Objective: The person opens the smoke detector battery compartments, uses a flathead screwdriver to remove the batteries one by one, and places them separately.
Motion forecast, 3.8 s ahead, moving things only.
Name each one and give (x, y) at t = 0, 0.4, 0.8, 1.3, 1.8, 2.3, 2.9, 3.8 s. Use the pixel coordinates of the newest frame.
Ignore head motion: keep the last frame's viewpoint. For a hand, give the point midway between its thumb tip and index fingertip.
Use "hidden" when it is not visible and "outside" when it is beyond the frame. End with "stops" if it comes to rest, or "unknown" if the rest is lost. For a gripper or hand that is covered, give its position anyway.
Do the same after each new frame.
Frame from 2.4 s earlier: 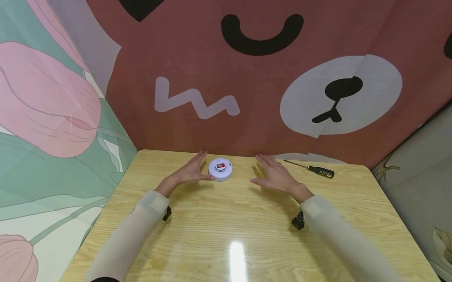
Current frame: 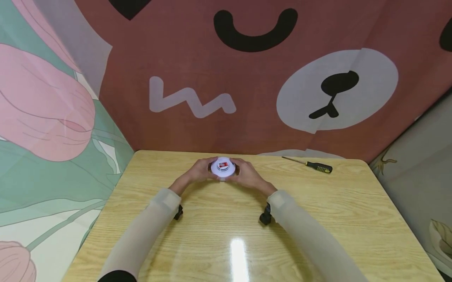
white round smoke detector: (223, 168) (229, 169) (238, 174) (246, 180) (251, 185) (255, 186) stops
left hand: (221, 168) (227, 169) (236, 174) (244, 180) (250, 186) (252, 183) (255, 179) (255, 181)
right hand: (228, 169) (233, 171) (244, 176) (252, 181) (258, 187) stops

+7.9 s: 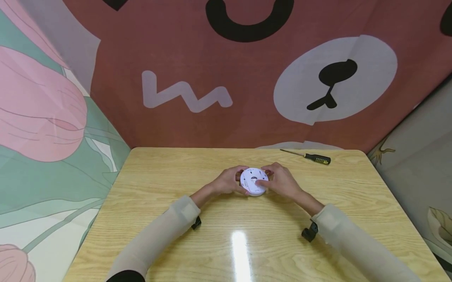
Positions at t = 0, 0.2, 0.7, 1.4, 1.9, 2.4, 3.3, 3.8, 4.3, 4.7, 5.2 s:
white mounting plate cover: (254, 179) (254, 180) (253, 180) (253, 180) (252, 179) (252, 179) (264, 174) (277, 174) (293, 175) (305, 176) (316, 178)
right hand: (261, 177) (260, 178) (256, 180) (254, 181) (254, 181) (254, 180) (266, 176) (279, 175) (294, 177) (307, 177) (317, 180)

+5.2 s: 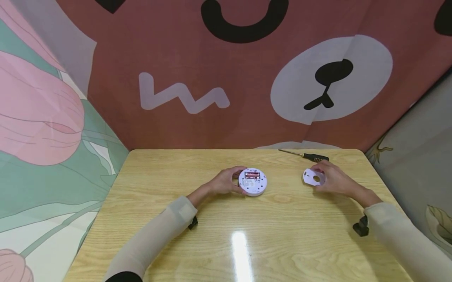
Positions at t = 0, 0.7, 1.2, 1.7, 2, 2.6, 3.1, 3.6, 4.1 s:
white mounting plate cover: (314, 178) (323, 179) (324, 179) stops
right hand: (315, 180) (323, 181) (322, 178) (316, 163) (312, 158) (309, 157) stops

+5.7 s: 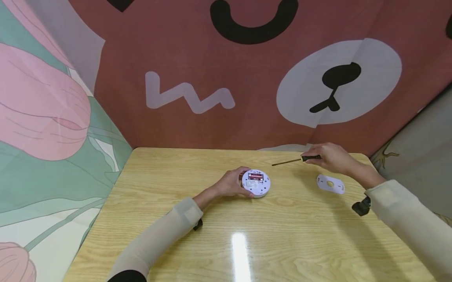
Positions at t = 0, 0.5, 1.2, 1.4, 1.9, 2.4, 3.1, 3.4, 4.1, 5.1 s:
black-handled flathead screwdriver: (300, 159) (296, 163) (288, 168) (287, 168) (282, 165) (278, 165) (281, 165) (283, 167) (289, 172) (290, 181)
right hand: (307, 160) (302, 164) (294, 168) (292, 169) (293, 166) (289, 160) (290, 164) (292, 169) (294, 173) (294, 182)

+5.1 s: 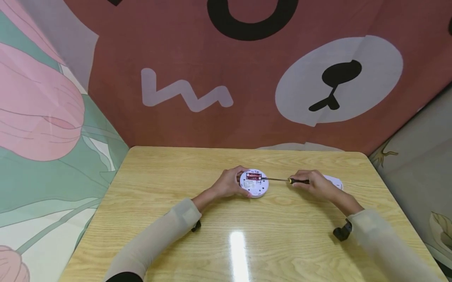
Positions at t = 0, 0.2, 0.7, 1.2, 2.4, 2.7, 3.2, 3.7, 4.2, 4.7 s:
black-handled flathead screwdriver: (289, 181) (289, 181) (288, 181) (288, 182) (293, 178) (295, 177) (299, 173) (301, 169) (302, 166) (303, 163)
right hand: (293, 181) (293, 183) (292, 183) (293, 184) (298, 180) (301, 179) (305, 174) (306, 171) (308, 168) (309, 165)

